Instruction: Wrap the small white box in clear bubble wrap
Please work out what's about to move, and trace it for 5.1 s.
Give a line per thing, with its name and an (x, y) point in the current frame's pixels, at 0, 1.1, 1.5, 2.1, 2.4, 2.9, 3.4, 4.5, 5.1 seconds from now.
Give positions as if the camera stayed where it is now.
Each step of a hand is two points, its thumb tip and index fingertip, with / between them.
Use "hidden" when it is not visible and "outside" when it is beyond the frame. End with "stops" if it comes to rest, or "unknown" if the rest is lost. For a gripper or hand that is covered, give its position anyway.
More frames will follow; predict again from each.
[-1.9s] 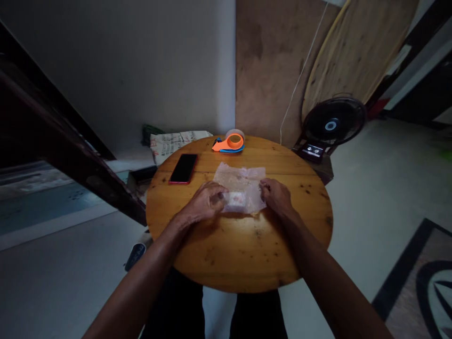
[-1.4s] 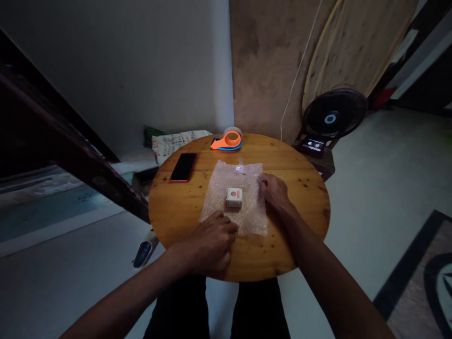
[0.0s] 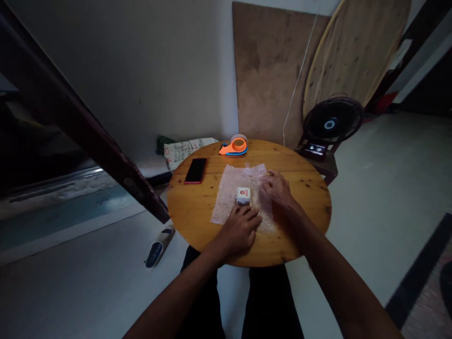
small white box: (244, 196) (282, 198) (288, 192) stops
left hand: (254, 231)/(264, 221) (254, 229)/(263, 222) (249, 222)/(260, 217) (237, 202)/(236, 191) (232, 203)/(234, 190) (227, 202)/(232, 190) (233, 200)/(232, 190) stops
right hand: (264, 185)/(260, 182) (277, 201)/(270, 194) (258, 193)/(251, 184) (257, 190)/(255, 184) (257, 189)/(255, 184) (260, 191)/(255, 184) (258, 189)/(255, 187) stops

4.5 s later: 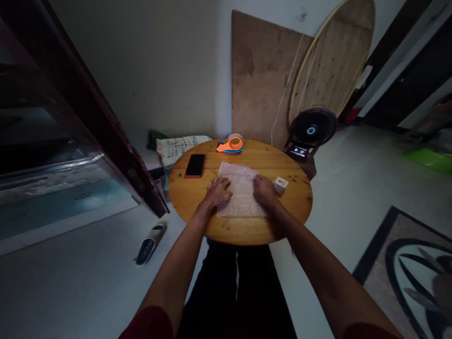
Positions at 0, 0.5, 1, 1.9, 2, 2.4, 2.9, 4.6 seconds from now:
small white box: (280, 185) (280, 185) (279, 185) (278, 185) (278, 186) (233, 171) (251, 189) (240, 193)
clear bubble wrap sheet: (240, 191) (241, 192) (243, 192) (230, 192) (232, 192) (235, 192) stops
right hand: (257, 184)/(254, 183) (255, 184)/(253, 183) (266, 186)/(262, 183) (280, 191)/(282, 187) (279, 190)/(281, 187) (233, 171)/(229, 172) (252, 190)/(249, 189) (245, 202)/(240, 184)

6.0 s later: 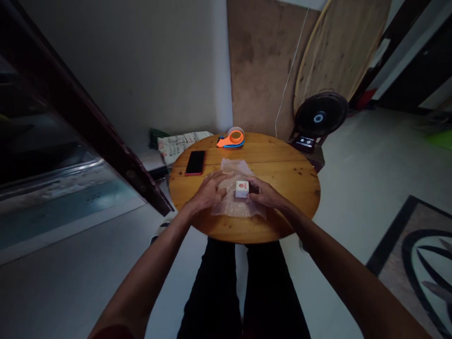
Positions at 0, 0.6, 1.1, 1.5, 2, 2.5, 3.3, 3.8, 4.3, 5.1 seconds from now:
clear bubble wrap sheet: (238, 191) (240, 190) (239, 183) (238, 180) (237, 178) (237, 180) (240, 182) (240, 181) (234, 182) (230, 182)
left hand: (226, 192)/(233, 180) (233, 215)/(233, 216) (235, 203)/(234, 198) (237, 192)/(238, 189) (238, 188)/(237, 191) (239, 186)/(236, 188) (237, 185)/(237, 183) (237, 185)/(238, 183) (235, 185)/(234, 181) (227, 192)/(219, 193)
right hand: (249, 197)/(241, 183) (255, 198)/(253, 191) (254, 201)/(252, 203) (251, 189)/(250, 190) (248, 186)/(251, 189) (249, 184)/(249, 185) (252, 181)/(255, 181) (257, 183)/(252, 180) (245, 193)/(238, 188) (239, 192)/(236, 192)

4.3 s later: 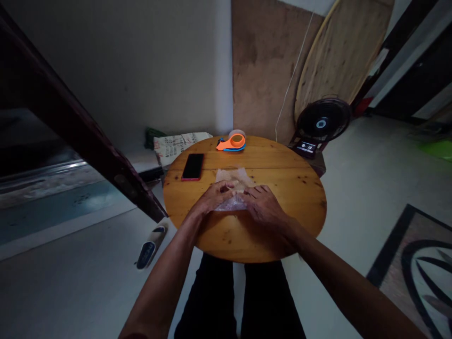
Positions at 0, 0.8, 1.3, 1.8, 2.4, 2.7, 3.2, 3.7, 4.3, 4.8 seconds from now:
small white box: (239, 200) hidden hidden hidden (252, 197) (251, 198) (250, 197) hidden hidden hidden
clear bubble wrap sheet: (234, 190) (230, 191) (236, 188) (243, 187) (250, 188) (249, 189) (249, 187) (246, 185) (243, 185) (240, 181)
left hand: (236, 194)/(235, 189) (226, 202)/(218, 202) (233, 195)/(228, 197) (242, 200)/(247, 199) (242, 204)/(248, 204) (243, 204)/(248, 201) (244, 204)/(251, 201) (245, 204)/(251, 200) (244, 202)/(246, 185) (243, 195)/(241, 196)
right hand: (246, 203)/(238, 197) (240, 202)/(236, 201) (243, 198)/(237, 195) (246, 200)/(237, 185) (265, 194)/(260, 185) (262, 194)/(264, 190) (262, 199)/(261, 190) (252, 191)/(249, 184) (250, 200)/(245, 190) (247, 202)/(240, 182)

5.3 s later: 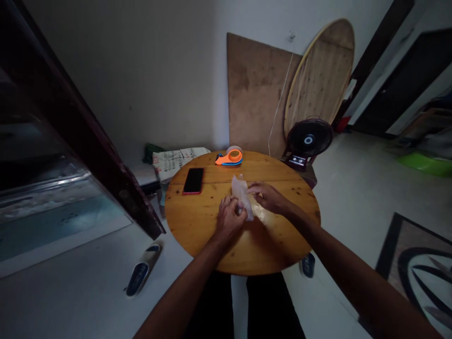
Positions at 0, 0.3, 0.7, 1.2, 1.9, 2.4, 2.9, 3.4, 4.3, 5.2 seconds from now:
left hand: (242, 210)/(241, 209) (241, 210)/(242, 210) (242, 210)/(243, 210) (242, 210)/(244, 209) (243, 212)/(249, 200) (242, 213)/(249, 202) stops
right hand: (257, 197)/(245, 195) (246, 191)/(243, 190) (251, 181)/(243, 180) (248, 190)/(250, 187) (241, 187)/(243, 183) (241, 182)/(241, 176) (248, 179)/(247, 175) (240, 178)/(243, 182) (240, 185)/(239, 187) (246, 184)/(244, 184)

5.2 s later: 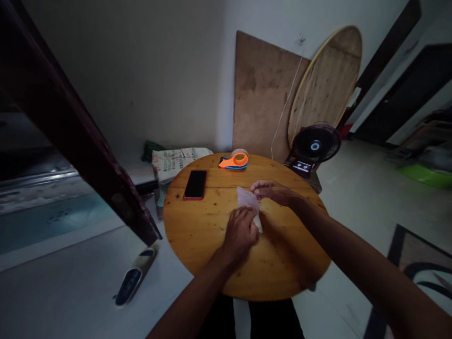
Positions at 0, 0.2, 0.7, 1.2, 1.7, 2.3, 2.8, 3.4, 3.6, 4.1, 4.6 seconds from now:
right hand: (255, 193)/(253, 192) (249, 190)/(250, 193) (251, 187)/(253, 191) (253, 183)/(250, 185) (256, 188)/(248, 190) (261, 196)/(255, 197) (264, 188)/(265, 189) (259, 199)/(257, 195) (248, 191)/(248, 194) unknown

